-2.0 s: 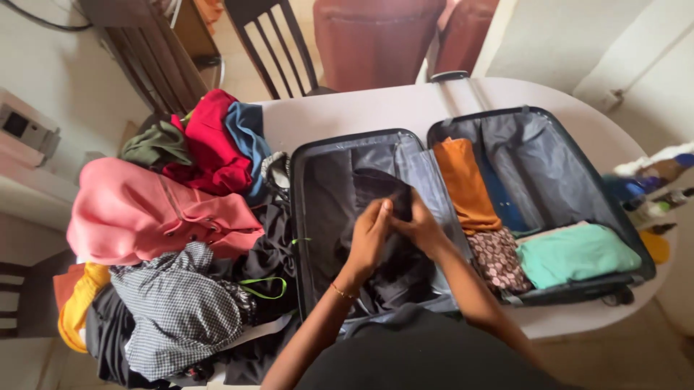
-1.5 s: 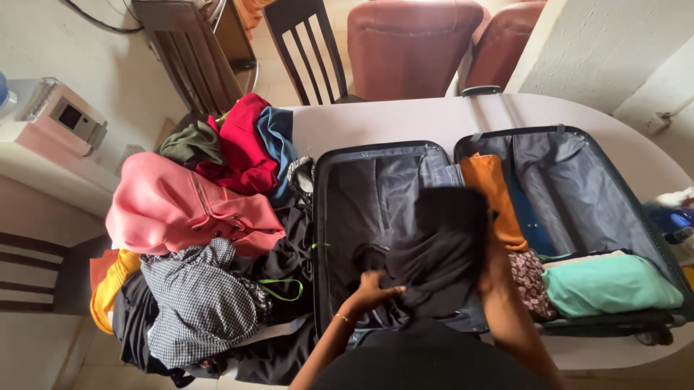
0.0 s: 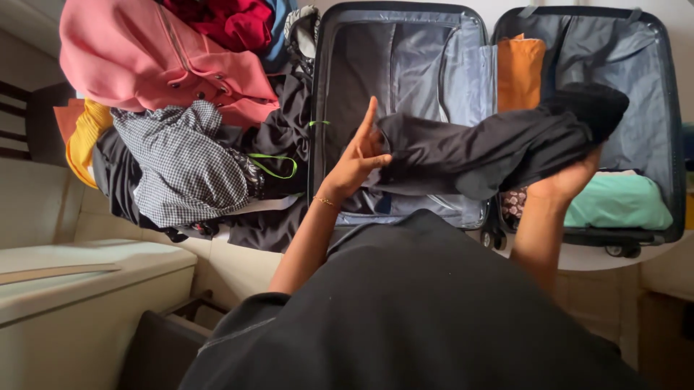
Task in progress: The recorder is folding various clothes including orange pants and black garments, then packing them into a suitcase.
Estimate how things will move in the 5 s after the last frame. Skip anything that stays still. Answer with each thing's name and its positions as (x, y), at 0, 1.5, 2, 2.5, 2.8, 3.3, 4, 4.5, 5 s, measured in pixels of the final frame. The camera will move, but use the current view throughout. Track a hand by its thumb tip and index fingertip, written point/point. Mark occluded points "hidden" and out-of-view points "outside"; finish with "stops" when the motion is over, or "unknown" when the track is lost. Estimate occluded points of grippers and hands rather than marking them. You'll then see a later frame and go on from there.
black trousers: (483, 152) (434, 93) (447, 136) (427, 134) (427, 136) (425, 135) (422, 146) (424, 164) (436, 140)
left hand: (392, 161)/(371, 97) (336, 49)/(335, 48) (414, 114)/(415, 98) (426, 111)/(436, 116) (416, 112)/(436, 124) (330, 94)/(351, 98) (361, 143)/(371, 130) (372, 152)/(374, 131) (291, 23)/(304, 20)
right hand: (604, 130)/(591, 102) (586, 55)/(613, 28) (489, 115)/(491, 72) (450, 132)/(462, 111) (454, 137)/(464, 103) (534, 100)/(539, 93) (528, 107)/(531, 85) (530, 131)/(512, 117) (534, 99)/(547, 81)

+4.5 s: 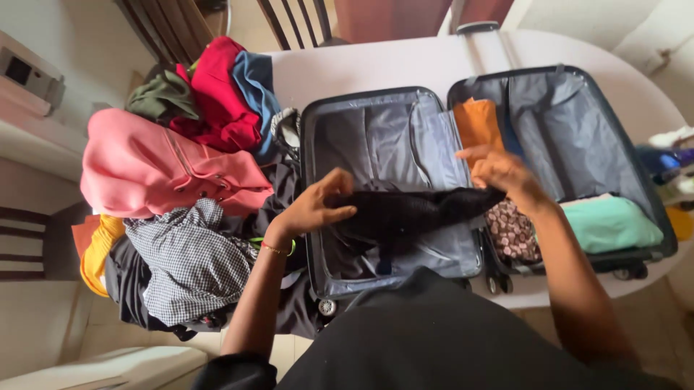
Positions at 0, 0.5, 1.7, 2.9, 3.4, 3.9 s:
black trousers: (399, 217) (407, 194) (409, 176) (408, 200) (457, 174) (462, 213)
left hand: (351, 214)/(349, 196) (265, 123)/(276, 119) (360, 148)/(361, 139) (412, 198)/(418, 181) (381, 223)/(373, 216) (404, 238)/(413, 213)
right hand: (481, 172)/(463, 164) (478, 146)/(484, 131) (505, 134)/(510, 122) (430, 174)/(442, 159) (565, 134)/(550, 113) (546, 177)/(546, 154)

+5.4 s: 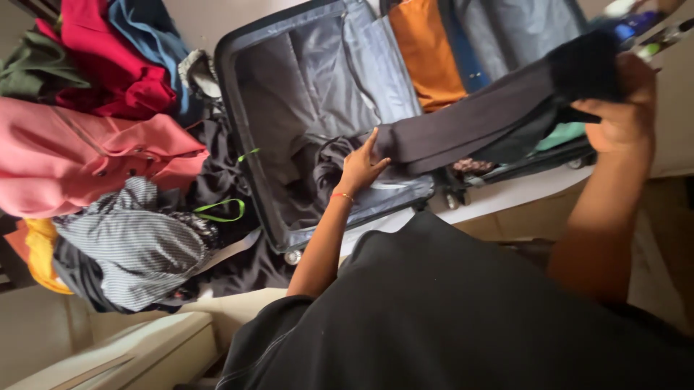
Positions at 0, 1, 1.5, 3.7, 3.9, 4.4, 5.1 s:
black trousers: (461, 130) (468, 102) (474, 115) (490, 76) (457, 107) (466, 113) (462, 129)
left hand: (387, 161)/(373, 127) (418, 137)/(408, 137) (428, 118)/(417, 115) unknown
right hand: (582, 105)/(612, 64) (605, 14)/outside (611, 56)/(640, 26) (610, 49)/(592, 39) (583, 82)/(578, 72) (627, 65)/(601, 64) (627, 103)/(641, 80)

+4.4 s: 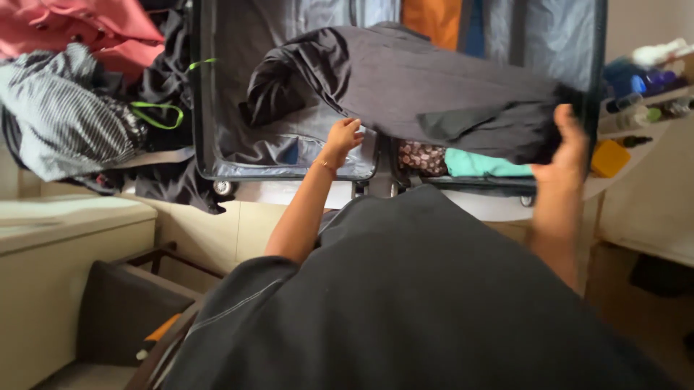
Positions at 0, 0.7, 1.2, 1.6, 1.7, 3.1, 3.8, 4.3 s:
black trousers: (418, 92) (417, 111) (410, 97) (391, 92) (391, 94) (381, 95) (393, 95) (384, 100)
left hand: (359, 121)/(358, 118) (339, 94)/(340, 98) (320, 100)/(333, 97) (326, 116)/(327, 105) (329, 115)/(331, 102) (275, 104)/(260, 122) (267, 77)/(272, 72) (284, 81)/(285, 68)
right hand: (565, 108)/(553, 100) (577, 158)/(605, 143) (339, 97)/(338, 78) (330, 107)/(327, 104) (326, 113)/(322, 108) (349, 126)/(336, 121) (375, 128)/(362, 114) (305, 95)/(305, 69)

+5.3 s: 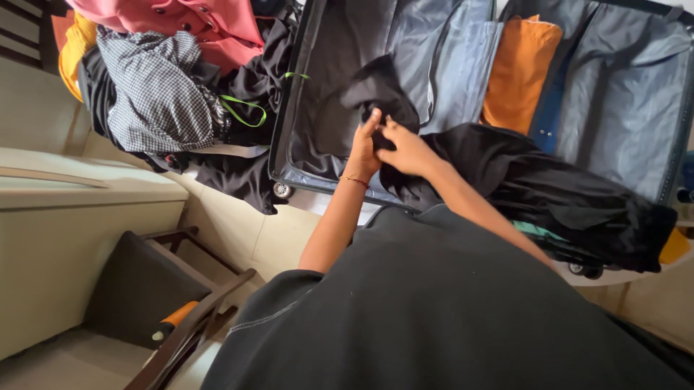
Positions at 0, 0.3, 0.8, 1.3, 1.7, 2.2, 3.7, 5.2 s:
black trousers: (499, 171) (488, 167) (457, 146) (449, 148) (448, 147) (513, 183) (533, 176) (520, 171)
left hand: (371, 112)/(382, 111) (314, 105)/(319, 97) (260, 123)/(273, 110) (261, 101)/(266, 94) (268, 100)/(263, 94) (441, 200)/(465, 178) (386, 162)/(393, 152) (372, 157)/(372, 146)
right hand: (382, 148)/(381, 125) (412, 156)/(407, 139) (454, 166)/(447, 153) (407, 184)/(405, 175) (412, 190)/(405, 177) (473, 151)/(467, 158) (461, 114)/(455, 109) (406, 151)/(390, 147)

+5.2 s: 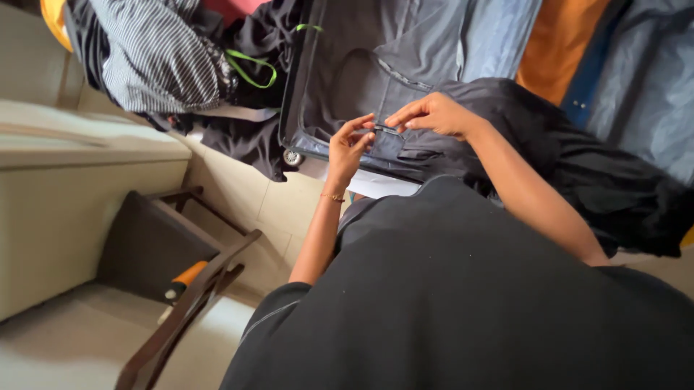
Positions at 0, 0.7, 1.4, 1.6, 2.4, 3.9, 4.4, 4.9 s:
black trousers: (537, 152) (537, 152) (537, 152) (537, 152) (511, 137) (523, 168) (534, 167) (541, 181)
left hand: (370, 133)/(371, 121) (319, 210)/(318, 207) (268, 258)/(266, 235) (278, 216)/(273, 219) (383, 139)/(391, 132) (373, 140)/(382, 138) (463, 172)/(475, 161) (469, 184)/(480, 183)
right hand: (408, 127)/(390, 122) (354, 195)/(334, 200) (347, 179)/(334, 172) (388, 119)/(379, 116) (407, 99)/(419, 91) (480, 67)/(481, 65) (540, 172)/(541, 173) (547, 149)/(551, 153)

